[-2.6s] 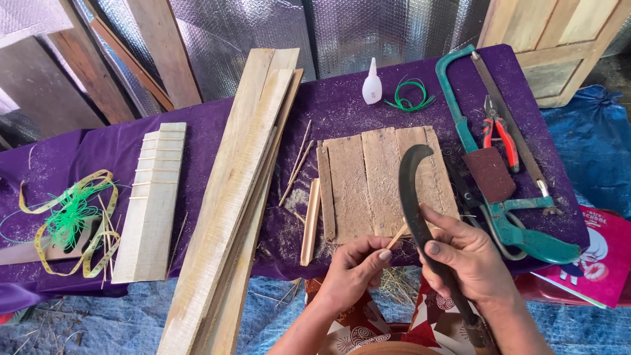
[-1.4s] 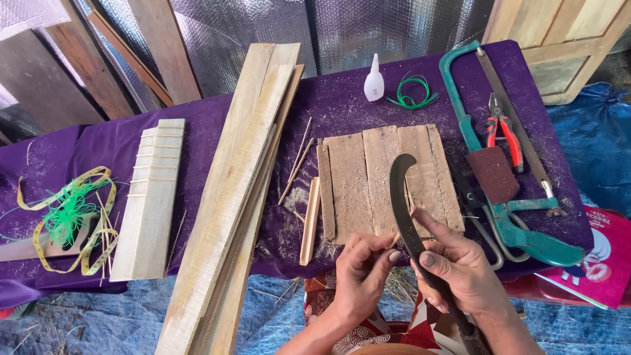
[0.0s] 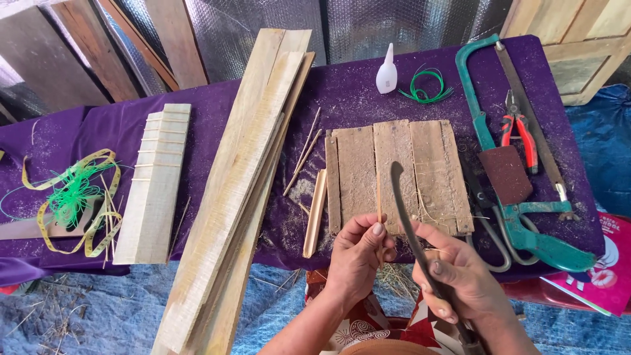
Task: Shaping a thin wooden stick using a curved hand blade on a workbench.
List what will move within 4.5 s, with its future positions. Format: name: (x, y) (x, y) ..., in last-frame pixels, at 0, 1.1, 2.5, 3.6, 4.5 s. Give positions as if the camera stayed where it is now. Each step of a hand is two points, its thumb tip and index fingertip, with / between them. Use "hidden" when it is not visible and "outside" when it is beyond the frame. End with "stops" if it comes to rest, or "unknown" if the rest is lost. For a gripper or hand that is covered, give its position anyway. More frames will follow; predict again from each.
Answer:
curved dark hand blade: (418, 251) (438, 241) (399, 249) (406, 249) (477, 231)
thin wooden stick: (380, 207) (353, 206) (424, 214) (425, 221) (392, 222)
left hand: (379, 227)/(383, 220) (364, 218)/(364, 211) (377, 248)/(382, 248) (372, 247)/(378, 245) (349, 249)/(355, 245)
right hand: (435, 262)/(401, 224) (454, 249)/(425, 212) (411, 272)/(404, 216) (417, 275)/(410, 221) (483, 244)/(477, 196)

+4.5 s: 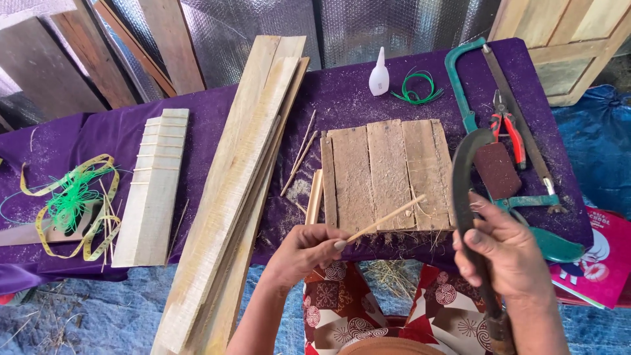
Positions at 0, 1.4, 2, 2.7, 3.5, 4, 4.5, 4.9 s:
curved dark hand blade: (465, 225) (379, 245) (383, 243) (455, 222) (417, 227) (415, 228) (380, 244) (438, 221)
thin wooden stick: (385, 219) (408, 204) (409, 209) (376, 225) (387, 226) (381, 231) (392, 220) (366, 219)
left hand: (344, 246)/(350, 242) (370, 242)/(371, 239) (365, 245)/(370, 234) (331, 253)/(337, 245) (349, 252)/(354, 246) (343, 255)/(350, 249) (347, 249)/(353, 245) (328, 246)/(334, 240)
right hand: (471, 237)/(465, 192) (391, 269)/(383, 224) (398, 266)/(386, 220) (459, 234)/(455, 190) (428, 248)/(422, 205) (430, 248)/(422, 208) (391, 266)/(383, 217) (447, 240)/(442, 197)

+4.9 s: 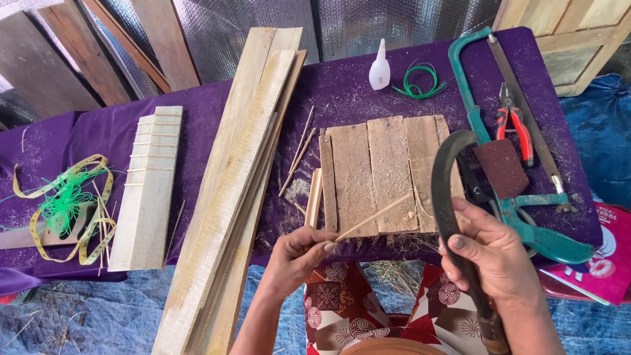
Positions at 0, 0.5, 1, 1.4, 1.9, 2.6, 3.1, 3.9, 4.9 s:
curved dark hand blade: (447, 222) (388, 242) (392, 242) (383, 245) (380, 245) (403, 235) (447, 220) (438, 238) (426, 259)
thin wooden stick: (371, 218) (397, 219) (401, 218) (397, 223) (395, 222) (381, 227) (349, 184) (374, 211) (405, 243)
left hand: (331, 246)/(337, 240) (362, 252)/(363, 248) (371, 242)/(375, 238) (369, 241)/(373, 243) (368, 238)/(370, 244) (360, 240)/(367, 236) (351, 205)/(358, 202) (307, 213)/(313, 206) (371, 266)/(381, 264)
right hand: (455, 242)/(450, 197) (400, 265)/(400, 204) (406, 264)/(398, 210) (397, 271)/(388, 221) (395, 271)/(386, 224) (416, 257)/(418, 196) (462, 233)/(449, 194) (452, 243)/(436, 205) (440, 277)/(426, 225)

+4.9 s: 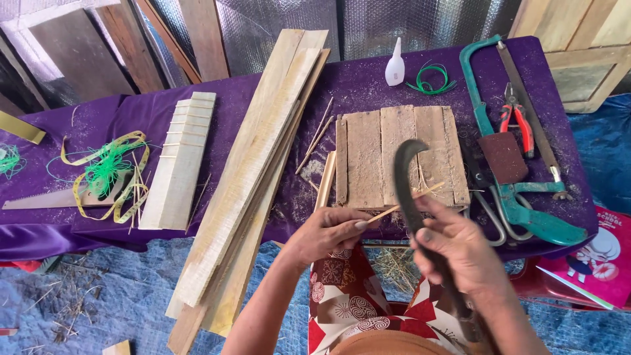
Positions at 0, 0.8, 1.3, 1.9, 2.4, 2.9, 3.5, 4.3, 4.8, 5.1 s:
curved dark hand blade: (413, 219) (435, 213) (441, 205) (440, 208) (437, 207) (428, 210) (430, 210) (437, 211) (434, 212) (438, 217)
thin wooden stick: (396, 207) (304, 136) hidden hidden hidden hidden hidden hidden hidden hidden
thin wooden stick: (319, 125) (319, 125) (319, 125) (319, 125) (313, 113) (294, 126) (306, 138) hidden hidden (398, 217)
left hand: (364, 226)/(374, 227) (292, 148)/(293, 148) (309, 124)/(305, 134) (303, 126)/(304, 136) (302, 122)/(305, 130) (298, 131)/(307, 132) (300, 156)/(306, 147) (291, 145)/(292, 148) (364, 264)/(368, 270) (376, 238)/(383, 233)
right hand: (424, 232)/(415, 191) (440, 221)/(434, 192) (450, 217)/(441, 194) (450, 219)/(442, 197) (448, 219)/(439, 200) (439, 220)/(427, 203) (440, 219)/(429, 199) (446, 217)/(436, 199) (444, 222)/(435, 203) (449, 230)/(437, 206)

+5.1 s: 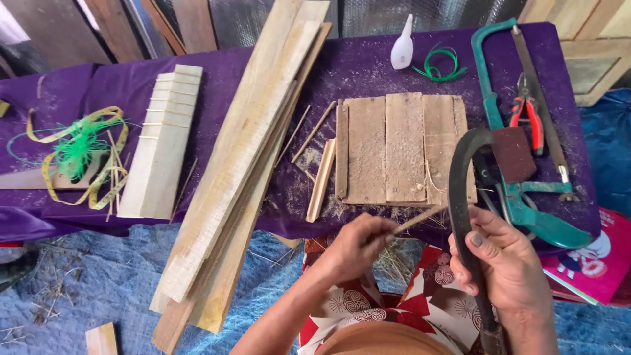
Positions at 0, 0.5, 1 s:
curved dark hand blade: (460, 222) (404, 242) (464, 227)
thin wooden stick: (416, 220) (441, 217) (409, 216)
left hand: (388, 239)/(396, 234) (401, 235)/(399, 244) (375, 232)/(386, 226)
right hand: (473, 238)/(459, 210) (418, 264)/(417, 209) (474, 243)/(465, 207)

